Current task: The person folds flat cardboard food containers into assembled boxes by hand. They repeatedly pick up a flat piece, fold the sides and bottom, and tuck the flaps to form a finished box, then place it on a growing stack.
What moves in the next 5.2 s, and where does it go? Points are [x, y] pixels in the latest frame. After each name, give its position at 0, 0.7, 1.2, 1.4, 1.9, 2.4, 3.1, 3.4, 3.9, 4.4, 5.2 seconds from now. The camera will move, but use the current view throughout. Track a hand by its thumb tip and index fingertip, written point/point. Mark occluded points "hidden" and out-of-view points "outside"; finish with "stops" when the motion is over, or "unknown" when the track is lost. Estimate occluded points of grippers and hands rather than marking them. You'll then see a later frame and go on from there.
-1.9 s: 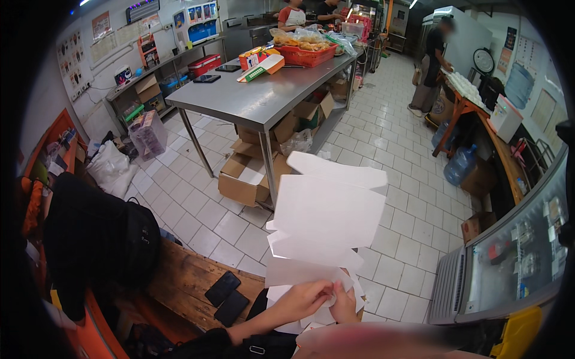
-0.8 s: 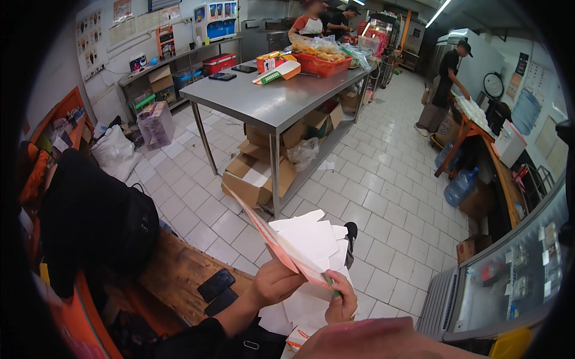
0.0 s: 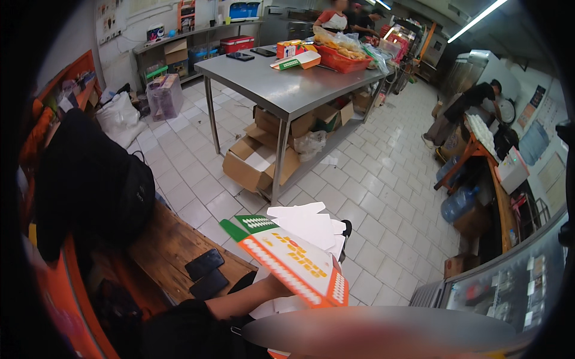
white and orange printed cardboard food box: [292, 258] [280, 269] [274, 274] [277, 266] [321, 248] [305, 251] [309, 250] [328, 241] [305, 238] [280, 268] [280, 281]
left hand: [316, 281]/[322, 266] [313, 283]/[319, 271] [310, 292]/[314, 283] [308, 289]/[311, 281] [315, 291]/[319, 284] [326, 287]/[323, 264] [325, 257]/[335, 251] [332, 257]/[337, 252] [344, 292]/[357, 286] [298, 276]/[304, 267] [296, 252]/[299, 248]
right hand: [327, 275]/[321, 265] [325, 276]/[316, 268] [327, 277]/[324, 272] [311, 278]/[314, 262] [346, 280]/[347, 267] [322, 281]/[325, 273] [331, 287]/[337, 268] [334, 277]/[345, 263] [336, 279]/[338, 270] [315, 274]/[314, 262] [312, 273]/[310, 267]

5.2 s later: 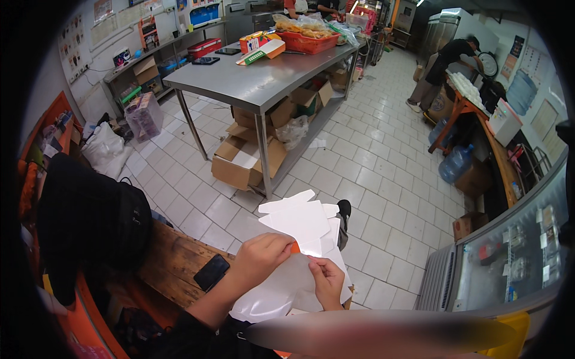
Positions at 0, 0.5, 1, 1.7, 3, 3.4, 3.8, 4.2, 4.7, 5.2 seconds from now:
white and orange printed cardboard food box: [279, 276] [277, 273] [271, 274] [265, 272] [264, 252] [302, 220] [305, 218] [287, 214] [266, 222] [256, 248]
left hand: [287, 246]/[289, 241] [299, 262]/[302, 256] [303, 268]/[303, 260] [297, 267]/[298, 260] [325, 280]/[320, 272] [293, 272]/[288, 275] [273, 265]/[267, 266] [295, 261]/[294, 256] [288, 276]/[292, 269] [303, 260]/[300, 257]
right hand: [310, 263]/[307, 256] [319, 255]/[313, 259] [319, 258]/[310, 255] [312, 266]/[301, 259] [314, 263]/[329, 256] [332, 264]/[318, 249] [311, 256]/[303, 248] [304, 256]/[296, 253] [308, 253]/[305, 253] [316, 251]/[313, 253]

